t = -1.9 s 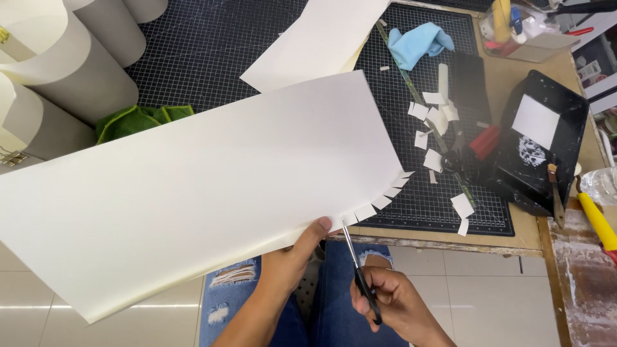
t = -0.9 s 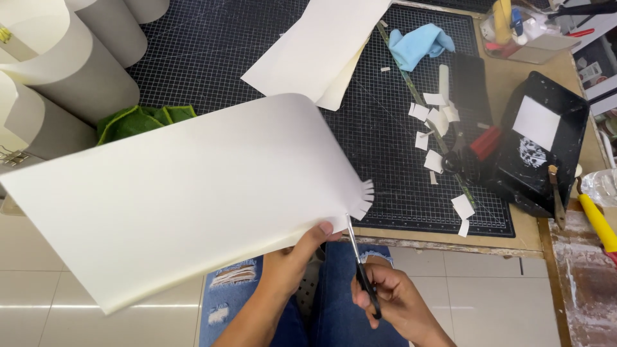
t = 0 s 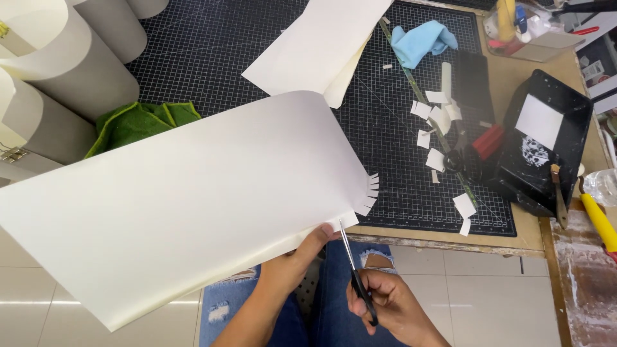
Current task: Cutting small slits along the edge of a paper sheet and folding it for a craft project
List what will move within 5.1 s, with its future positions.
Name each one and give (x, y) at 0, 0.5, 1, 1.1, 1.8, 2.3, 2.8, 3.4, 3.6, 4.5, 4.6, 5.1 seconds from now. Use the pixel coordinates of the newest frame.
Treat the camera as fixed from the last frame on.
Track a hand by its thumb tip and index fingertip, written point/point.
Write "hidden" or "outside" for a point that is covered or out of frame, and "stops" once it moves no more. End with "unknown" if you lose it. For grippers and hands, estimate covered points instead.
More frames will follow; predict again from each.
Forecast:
white paper sheet with slit edge: (202, 198) (199, 200) (212, 197) (214, 195) (208, 197) (218, 191) (216, 194) (221, 191) (223, 191) (237, 184) stops
left hand: (328, 228)/(334, 228) (328, 227)/(330, 224) (322, 228)/(332, 232) (322, 229)/(332, 230) (323, 227)/(324, 216) (320, 229)/(329, 231) (322, 228)/(320, 218) (322, 229)/(317, 218) (323, 228)/(322, 221) (320, 228)/(329, 230) (322, 228)/(321, 221) (320, 227)/(319, 221)
right hand: (345, 302)/(356, 307) (346, 302)/(354, 309) (354, 295)/(356, 301) (349, 300)/(353, 304) (349, 300)/(359, 305) (351, 287)/(354, 296) (347, 297)/(352, 304) stops

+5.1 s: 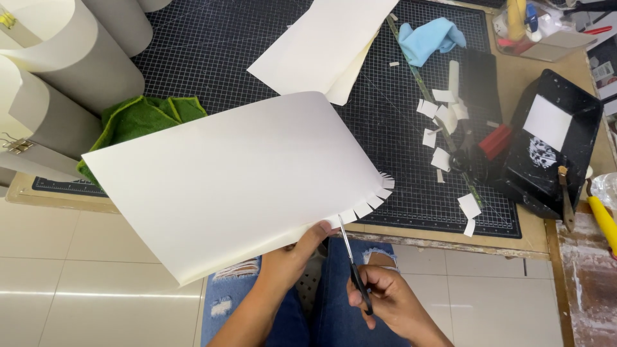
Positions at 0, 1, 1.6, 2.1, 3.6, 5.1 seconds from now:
white paper sheet with slit edge: (243, 181) (254, 177) (255, 178) (257, 176) (270, 169) (285, 165)

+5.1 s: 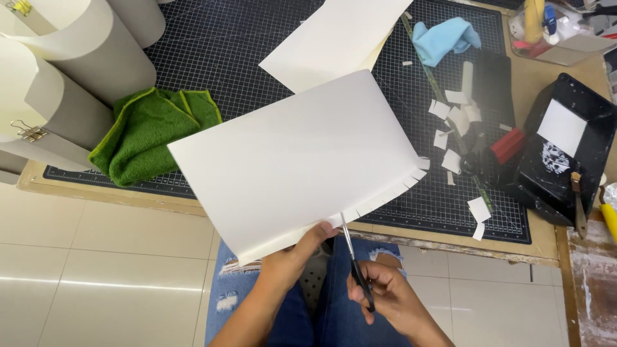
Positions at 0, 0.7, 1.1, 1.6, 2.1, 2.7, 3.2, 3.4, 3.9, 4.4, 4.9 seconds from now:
white paper sheet with slit edge: (297, 162) (304, 161) (309, 158) (312, 157) (315, 157) (317, 157) (319, 157) (324, 153) (327, 152) (327, 153) (340, 150)
left hand: (326, 226)/(332, 227) (328, 225)/(325, 222) (330, 222)/(322, 208) (324, 223)/(323, 216) (326, 227)/(320, 217) (327, 228)/(321, 218) (328, 225)/(318, 203) (323, 228)/(323, 212) (324, 226)/(324, 214) stops
right hand: (350, 288)/(354, 296) (347, 295)/(355, 301) (349, 295)/(353, 302) (346, 297)/(350, 301) (341, 299)/(353, 302) (345, 297)/(351, 304) (348, 295)/(349, 301) (349, 286)/(353, 293) (345, 296)/(351, 300) (344, 292)/(355, 302) (348, 286)/(352, 293)

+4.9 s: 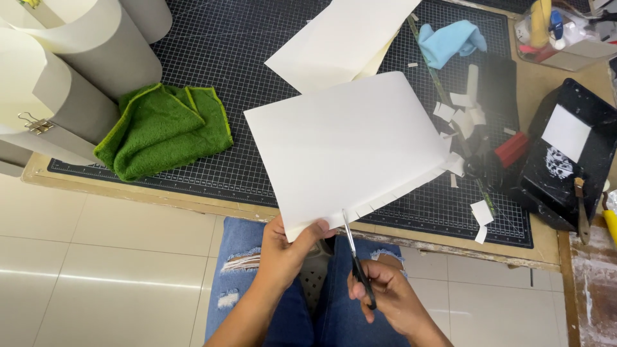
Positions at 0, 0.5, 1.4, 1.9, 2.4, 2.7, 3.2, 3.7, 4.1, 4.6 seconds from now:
left hand: (325, 224)/(327, 217) (320, 223)/(321, 225) (321, 224)/(317, 235) (323, 223)/(322, 229) (323, 222)/(320, 229) (322, 220)/(326, 210) (323, 221)/(325, 206) (324, 222)/(326, 211) (324, 223)/(327, 214) (317, 222)/(323, 209)
right hand: (350, 286)/(354, 293) (353, 295)/(351, 302) (346, 294)/(356, 303) (348, 294)/(358, 302) (346, 295)/(357, 302) (349, 290)/(355, 299) (348, 292)/(350, 300) (343, 294)/(353, 302) stops

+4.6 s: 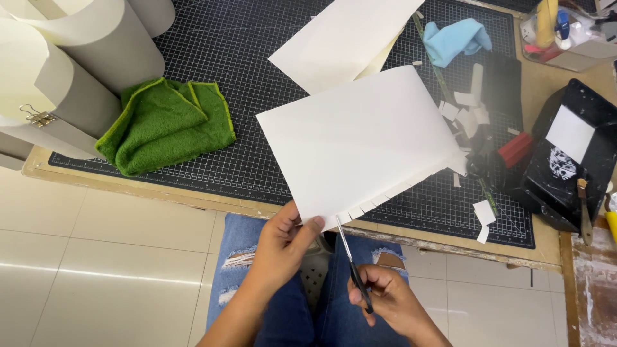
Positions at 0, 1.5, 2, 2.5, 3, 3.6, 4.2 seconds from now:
white paper sheet with slit edge: (359, 143) (367, 140) (365, 141) (364, 142) (350, 130) (281, 39) outside
black-handled scissors: (353, 265) (346, 267) (346, 267) (346, 267) (353, 290) (391, 266) (420, 212)
left hand: (320, 219)/(326, 207) (321, 217)/(318, 220) (321, 219)/(316, 222) (316, 216)/(315, 221) (282, 161)/(281, 158) (153, 66)/(151, 61) (299, 60)/(296, 63)
right hand: (345, 293)/(356, 299) (339, 292)/(348, 300) (339, 293)/(349, 302) (339, 295)/(348, 301) (348, 312)/(371, 314) (385, 287)/(414, 293) (414, 232)/(432, 242)

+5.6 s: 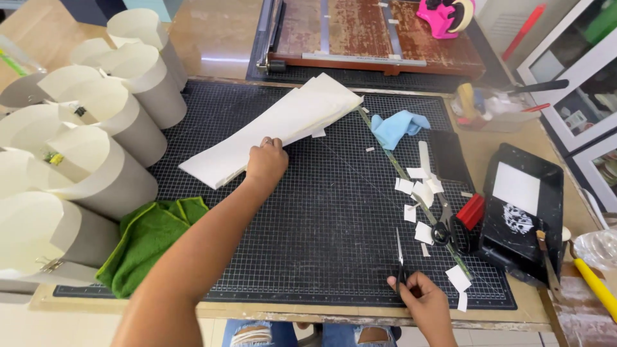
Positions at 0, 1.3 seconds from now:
white paper sheet with slit edge: (265, 130) (209, 172)
black-handled scissors: (401, 267) (428, 270)
stack of white paper sheets: (284, 128) (237, 156)
left hand: (266, 165)/(273, 160) (347, 145)/(327, 128)
right hand: (393, 281)/(414, 296) (415, 274)/(429, 279)

